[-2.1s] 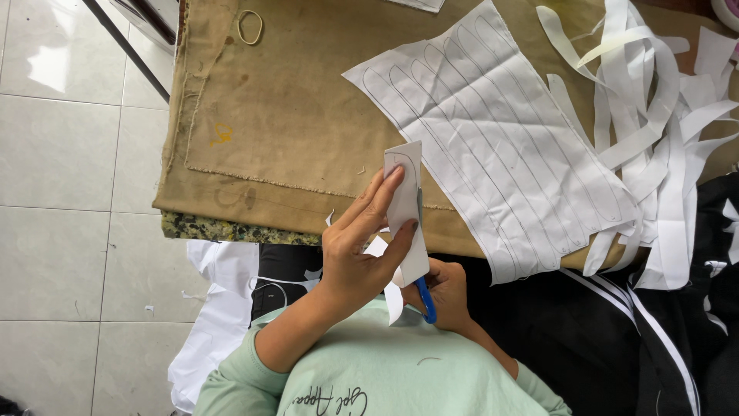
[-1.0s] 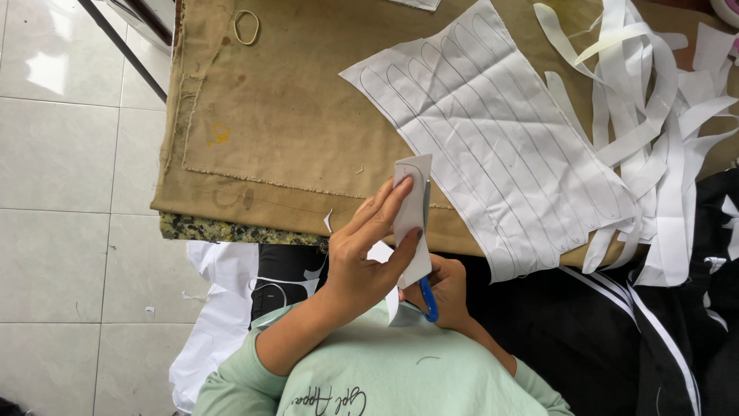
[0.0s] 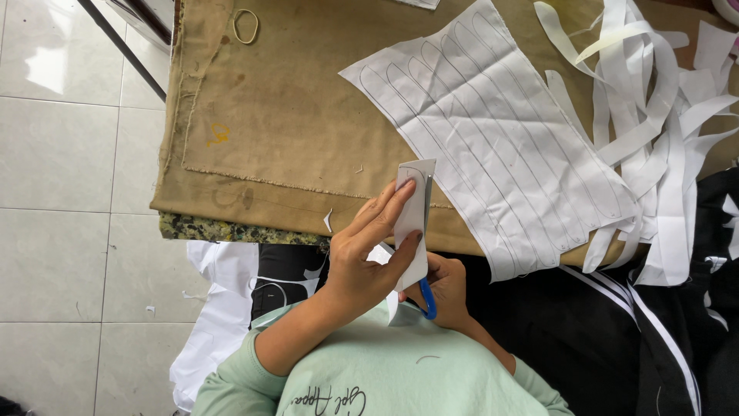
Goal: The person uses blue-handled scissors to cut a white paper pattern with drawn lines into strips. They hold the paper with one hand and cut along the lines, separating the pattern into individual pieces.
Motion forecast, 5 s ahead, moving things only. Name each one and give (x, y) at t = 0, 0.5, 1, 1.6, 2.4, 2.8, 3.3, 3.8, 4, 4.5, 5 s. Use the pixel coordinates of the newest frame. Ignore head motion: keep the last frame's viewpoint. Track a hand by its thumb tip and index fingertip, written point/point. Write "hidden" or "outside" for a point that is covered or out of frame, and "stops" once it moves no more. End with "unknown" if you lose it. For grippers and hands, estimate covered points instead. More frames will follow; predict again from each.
blue-handled scissors: (424, 275) (422, 268) (417, 256) (420, 255) (419, 257) (424, 260) stops
white strip with rounded end: (412, 223) (408, 225) (399, 229) (393, 233) (386, 236) (378, 245) (374, 248) stops
left hand: (414, 230)/(408, 186) (410, 233)/(406, 189) (401, 239)/(401, 194) (395, 249)/(400, 199) (384, 256)/(397, 204) (376, 263)/(393, 212) (371, 265)/(394, 215) (374, 256)/(393, 211) (375, 257)/(395, 212) (370, 257)/(394, 214) (366, 257)/(392, 216)
right hand: (392, 278)/(400, 285) (394, 273)/(405, 288) (399, 273)/(410, 289) (404, 278)/(415, 292) (405, 279)/(416, 295) (414, 283)/(426, 294) (418, 280)/(430, 295) (416, 284)/(427, 298) stops

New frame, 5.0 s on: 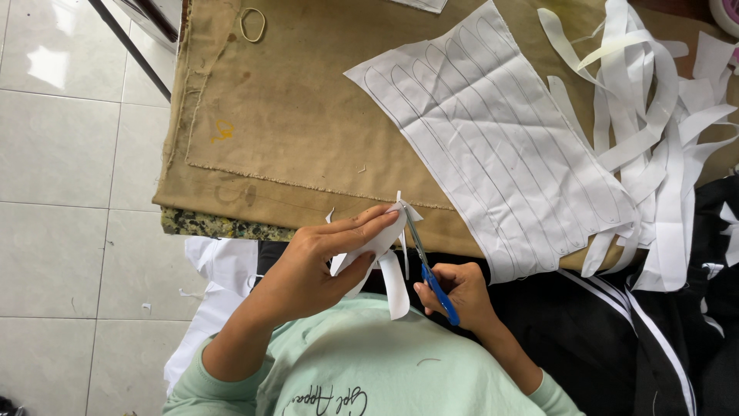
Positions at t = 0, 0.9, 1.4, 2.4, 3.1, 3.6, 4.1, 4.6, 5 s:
blue-handled scissors: (424, 262) (427, 262) (426, 263) (674, 228) (672, 122) (670, 61) (640, 122) (685, 195) (596, 218)
white strip with rounded end: (375, 246) (377, 251) (375, 252) (480, 258) (566, 205) (615, 174) (649, 133) stops
white pattern sheet with drawn lines: (493, 142) (493, 142) (493, 142) (493, 142) (493, 142) (493, 142) (493, 142) (499, 92) (497, 117)
thin white paper trimming: (400, 199) (399, 196) (392, 182) (401, 210) (401, 210) (438, 245) hidden hidden hidden
left hand: (369, 255)/(396, 215) (369, 263)/(397, 224) (366, 265)/(393, 225) (375, 329)/(362, 335) (403, 245)/(403, 205) (410, 239)/(417, 243) (450, 258)/(458, 249) (539, 219)/(527, 226) (526, 224)/(521, 236)
right hand: (414, 285)/(427, 299) (415, 285)/(432, 297) (418, 282)/(432, 298) (593, 229)/(606, 228) unknown

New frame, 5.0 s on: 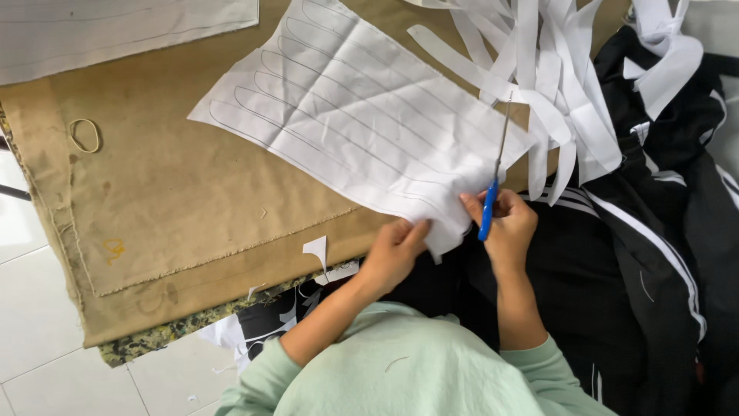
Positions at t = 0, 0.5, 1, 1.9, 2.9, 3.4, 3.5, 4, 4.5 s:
blue-handled scissors: (495, 179) (422, 195) (436, 160) (425, 168) (383, 272) (346, 277) (345, 277) (352, 280) (355, 279)
white pattern sheet with drawn lines: (364, 121) (292, 163) (201, 176) (241, 135) (239, 126) (238, 133) (234, 134) (249, 142) (247, 141)
left hand: (428, 220)/(433, 230) (321, 290)/(320, 263) (276, 254)/(285, 234) (235, 196)/(230, 174) (271, 205)/(273, 191) (272, 203)/(283, 184) (274, 204)/(285, 186) (288, 213)/(297, 194) (292, 213)/(301, 192)
right hand: (461, 194)/(478, 200) (379, 228)/(392, 229) (376, 204)/(390, 200) (373, 199)/(390, 191) (380, 310)/(385, 300) (342, 314)/(355, 315) (340, 314)/(354, 315) (349, 320)/(359, 318) (351, 319)/(362, 315)

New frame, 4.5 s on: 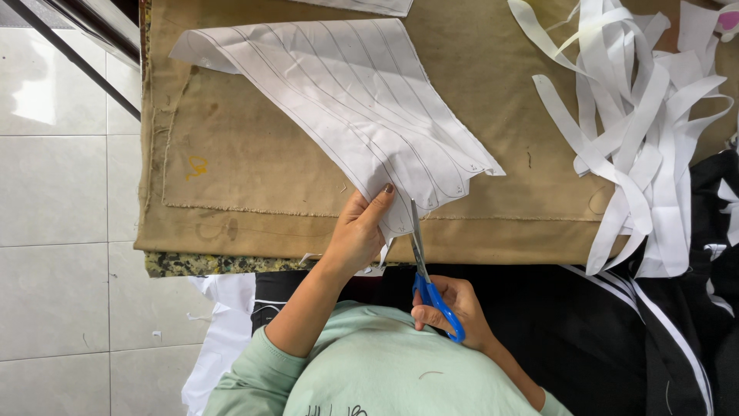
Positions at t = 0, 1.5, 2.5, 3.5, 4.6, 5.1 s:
blue-handled scissors: (423, 274) (418, 275) (411, 278) (408, 278) (402, 279) (401, 275)
white pattern sheet with drawn lines: (358, 109) (357, 111) (352, 114) (350, 122) (349, 129) (349, 131)
left hand: (390, 191)/(401, 174) (386, 193)/(398, 178) (375, 197)/(387, 181) (382, 226)/(383, 201) (362, 213)/(357, 181) (374, 227)/(363, 184)
right hand: (411, 310)/(417, 311) (403, 306)/(417, 318) (399, 305)/(415, 320) (395, 307)/(410, 316) stops

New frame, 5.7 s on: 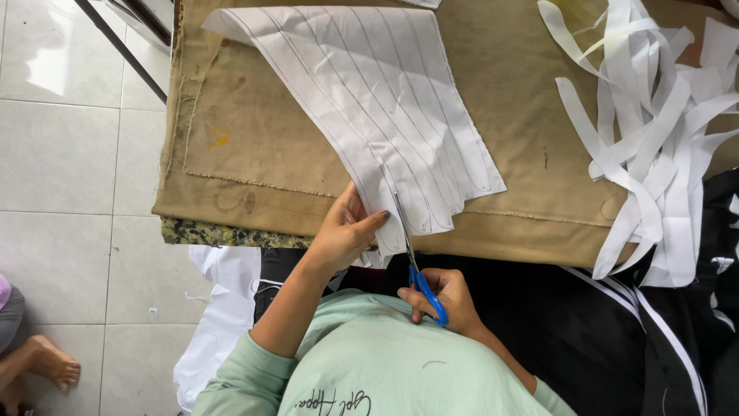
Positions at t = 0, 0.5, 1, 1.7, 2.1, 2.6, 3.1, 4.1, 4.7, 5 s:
left hand: (393, 213)/(384, 169) (382, 215)/(383, 178) (372, 199)/(374, 170) (379, 206)/(380, 175) (372, 190)/(374, 159) (376, 198)/(376, 165) (379, 200)/(370, 162) (363, 190)/(363, 160) (374, 202)/(370, 166) (376, 204)/(372, 169)

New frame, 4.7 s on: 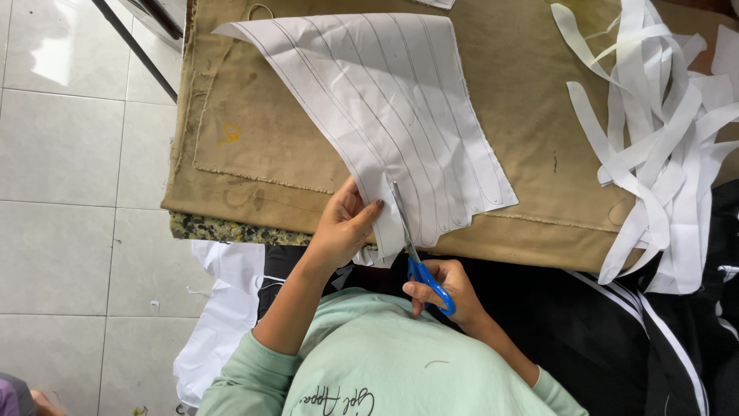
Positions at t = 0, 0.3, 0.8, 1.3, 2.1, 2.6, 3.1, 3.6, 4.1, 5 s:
blue-handled scissors: (412, 252) (411, 250) (410, 252) (409, 253) (407, 254) (407, 251) (404, 247) (399, 251) (444, 261) (439, 262)
white pattern sheet with drawn lines: (387, 122) (386, 124) (388, 124) (389, 126) (387, 133) (388, 137) (389, 137) (390, 138) (518, 137) (487, 169)
left hand: (384, 201)/(381, 166) (385, 204)/(382, 168) (385, 208)/(382, 172) (376, 203)/(375, 169) (374, 193)/(370, 161) (375, 198)/(371, 167) (374, 200)/(371, 172) (356, 157)/(355, 136) (430, 163)/(434, 146) (422, 186)/(425, 160)
right hand: (400, 287)/(415, 297) (400, 284)/(419, 297) (399, 285)/(422, 301) (399, 285)/(422, 300) (396, 287)/(419, 301) (398, 287)/(419, 297) (395, 280)/(419, 291) (391, 280)/(413, 293) (421, 291)/(435, 305) (419, 292)/(432, 309)

